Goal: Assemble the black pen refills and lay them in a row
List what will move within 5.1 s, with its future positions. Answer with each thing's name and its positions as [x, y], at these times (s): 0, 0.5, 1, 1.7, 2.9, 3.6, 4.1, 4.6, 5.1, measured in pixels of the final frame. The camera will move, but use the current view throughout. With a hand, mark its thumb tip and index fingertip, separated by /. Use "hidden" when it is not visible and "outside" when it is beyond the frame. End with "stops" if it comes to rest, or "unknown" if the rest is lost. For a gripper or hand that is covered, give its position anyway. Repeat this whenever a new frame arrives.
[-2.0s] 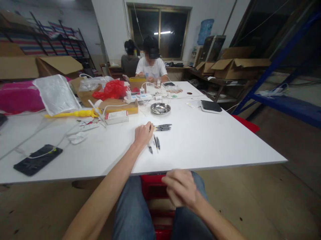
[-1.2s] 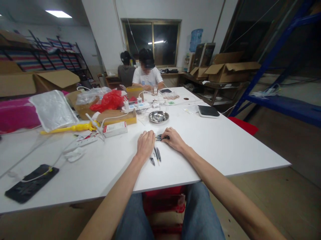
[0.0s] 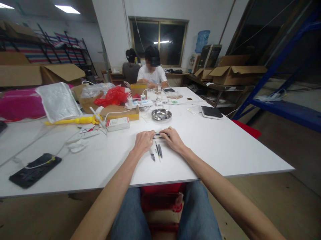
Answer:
black gel pen: [159, 134] [160, 134] [163, 134] [162, 135] [159, 150] [159, 153] stops
right hand: [160, 134]/[160, 137] [161, 135]/[160, 136] [162, 135]/[161, 134] [161, 136]/[159, 136] [156, 143]/[157, 146] [155, 147]/[151, 150] [154, 148]/[154, 148] [152, 151]/[153, 152] [159, 136]/[160, 138]

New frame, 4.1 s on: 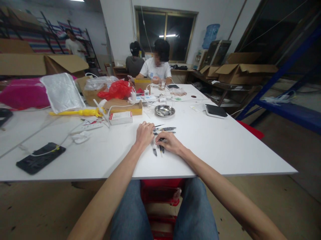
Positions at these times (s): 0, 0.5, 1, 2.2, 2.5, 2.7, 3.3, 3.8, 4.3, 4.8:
thin black pen refill: [159, 125] [158, 126] [159, 126] [162, 129] [167, 126] [163, 133] [164, 138] [163, 144] [164, 139] [159, 144]
left hand: [153, 129]/[154, 131] [153, 129]/[154, 131] [153, 128]/[155, 131] [160, 131]/[160, 133] [157, 128]/[157, 127] [152, 128]/[152, 128] [151, 130]/[149, 132] [152, 131]/[150, 133] stops
right hand: [156, 143]/[156, 143] [154, 146]/[155, 147] [162, 132]/[162, 134] [165, 126]/[164, 129] [175, 120]/[173, 124] [168, 124]/[167, 128] [163, 129]/[165, 134] [159, 137]/[160, 138] [162, 131]/[162, 133] [159, 137]/[158, 139]

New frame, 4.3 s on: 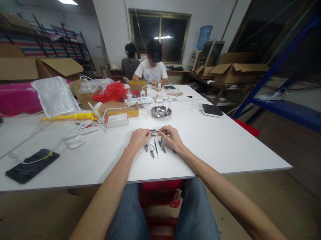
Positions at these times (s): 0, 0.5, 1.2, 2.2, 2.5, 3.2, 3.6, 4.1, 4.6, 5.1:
black gel pen: [155, 135] [155, 135] [155, 135] [159, 132] [159, 133] [158, 134] [158, 133] [158, 125] [156, 126] [155, 129]
thin black pen refill: [161, 141] [157, 145] [158, 149] stops
left hand: [151, 133]/[148, 136] [151, 133]/[148, 137] [155, 132]/[151, 136] [146, 126]/[149, 130] [145, 126]/[147, 131] [143, 126]/[148, 127] [148, 132]/[151, 130] [155, 126]/[155, 125] [147, 128]/[152, 128] [147, 131]/[150, 131]
right hand: [159, 132]/[159, 134] [157, 139]/[155, 141] [171, 142]/[168, 138] [166, 132]/[167, 132] [168, 133]/[168, 133] [168, 136]/[167, 136] [168, 134]/[166, 134] [162, 124]/[160, 126] [159, 126]/[157, 128] [156, 128]/[156, 131]

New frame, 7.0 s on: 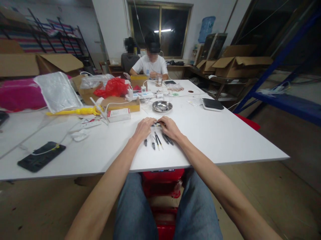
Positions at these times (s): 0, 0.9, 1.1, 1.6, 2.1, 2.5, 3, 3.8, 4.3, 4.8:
black gel pen: [158, 123] [166, 125] [165, 126] [165, 127] [165, 129] [163, 132] [169, 125] [172, 138] stops
thin black pen refill: hidden [153, 120] [154, 119] [154, 121] [155, 120] [154, 121] [154, 119] [157, 115] [162, 136] [160, 138]
left hand: [151, 124]/[157, 123] [147, 119]/[149, 123] [147, 120]/[149, 123] [147, 121]/[149, 124] [148, 121]/[149, 123] [148, 120]/[150, 124] [148, 120]/[150, 123] [153, 119]/[154, 120] [144, 125]/[144, 123] [144, 130]/[147, 126]
right hand: [161, 124]/[157, 123] [160, 124]/[159, 126] [159, 126]/[160, 131] [159, 126]/[159, 130] [159, 132]/[159, 134] [157, 134]/[156, 137] [168, 125]/[164, 125] [162, 110]/[162, 112] [156, 128]/[157, 128] [165, 125]/[166, 124]

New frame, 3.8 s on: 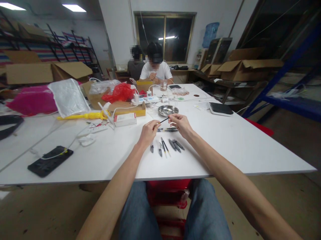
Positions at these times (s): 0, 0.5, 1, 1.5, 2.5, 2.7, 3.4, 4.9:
black gel pen: [168, 129] [168, 129] [169, 128] [167, 123] [165, 121] [166, 121] [169, 123] [175, 125]
thin black pen refill: [164, 120] [169, 142] [168, 144] stops
left hand: [160, 125]/[161, 125] [150, 130]/[151, 128] [151, 135]/[153, 131] [159, 128]/[159, 120] [158, 130]/[160, 133] [156, 130]/[158, 133] [158, 130]/[159, 134] [150, 125]/[152, 128]
right hand: [170, 116]/[170, 117] [163, 134]/[164, 133] [172, 131]/[173, 130] [173, 126]/[171, 126] [167, 127]/[166, 130] [165, 129]/[164, 127] [165, 130]/[164, 130] [169, 127]/[166, 129]

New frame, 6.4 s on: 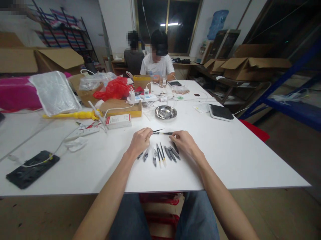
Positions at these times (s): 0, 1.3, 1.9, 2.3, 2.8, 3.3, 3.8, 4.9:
black gel pen: [165, 133] [165, 133] [165, 136] [164, 138] [168, 139] stops
thin black pen refill: [158, 131] [164, 150] stops
left hand: [151, 133]/[153, 136] [148, 138]/[146, 140] [157, 136]/[157, 133] [159, 137]/[157, 138] [156, 136]/[156, 139] [159, 136]/[159, 136] [152, 137]/[156, 140] [158, 136]/[157, 138]
right hand: [170, 137]/[171, 140] [163, 140]/[162, 140] [168, 132]/[167, 137] [166, 131]/[169, 139] [164, 137]/[162, 133] [163, 135]/[162, 138] [162, 138]/[161, 137] [164, 136]/[163, 137]

